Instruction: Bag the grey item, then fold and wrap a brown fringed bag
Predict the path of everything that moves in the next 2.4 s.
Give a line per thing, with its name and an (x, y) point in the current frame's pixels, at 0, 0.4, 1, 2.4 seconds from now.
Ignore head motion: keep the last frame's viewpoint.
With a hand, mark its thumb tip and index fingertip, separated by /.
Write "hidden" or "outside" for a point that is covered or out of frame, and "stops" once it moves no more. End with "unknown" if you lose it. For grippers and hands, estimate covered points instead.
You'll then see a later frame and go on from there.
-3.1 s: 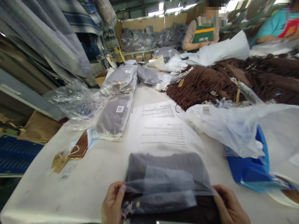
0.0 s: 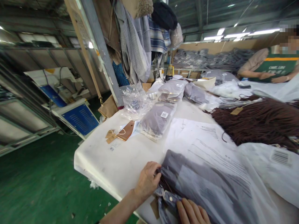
folded dark grey-brown item: (206, 190) (203, 190) (199, 168) (195, 146)
translucent plastic packing bag: (208, 177) (205, 175) (202, 160) (194, 145)
left hand: (156, 171)/(162, 168) (158, 166)/(161, 169) (158, 162)/(162, 167) (163, 148)/(162, 147)

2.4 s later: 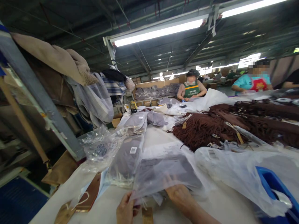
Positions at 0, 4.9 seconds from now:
translucent plastic packing bag: (164, 174) (168, 188)
left hand: (136, 196)/(136, 195) (151, 213)/(154, 188)
right hand: (171, 188)/(163, 181) outside/(157, 221)

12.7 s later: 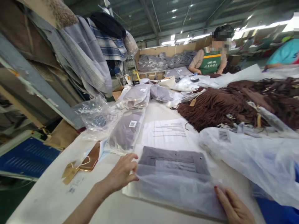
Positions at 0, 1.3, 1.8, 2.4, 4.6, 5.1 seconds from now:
folded dark grey-brown item: (173, 171) (171, 173) (174, 179) (173, 176) (172, 169) (172, 171)
translucent plastic packing bag: (172, 180) (170, 179) (173, 187) (172, 184) (173, 173) (173, 175)
left hand: (136, 178)/(135, 175) (141, 157)/(135, 162) (141, 176)/(135, 182) (137, 172)/(139, 170) (175, 185)/(185, 176) (176, 185)/(185, 175)

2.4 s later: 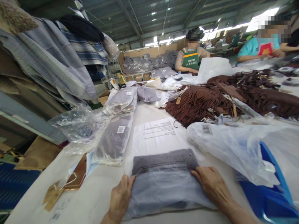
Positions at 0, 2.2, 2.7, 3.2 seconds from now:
folded dark grey-brown item: (164, 177) (163, 170) (163, 172) (163, 174)
translucent plastic packing bag: (164, 185) (164, 174) (164, 176) (162, 180)
left hand: (129, 180)/(131, 178) (168, 186)/(176, 175) (168, 186)/(175, 174) (172, 188)/(176, 174)

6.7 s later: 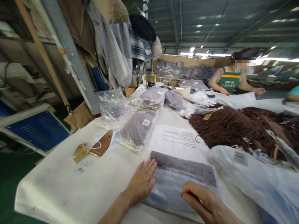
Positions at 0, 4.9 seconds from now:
brown fringed bag with tag: (225, 126) outside
right hand: (184, 196)/(187, 208) outside

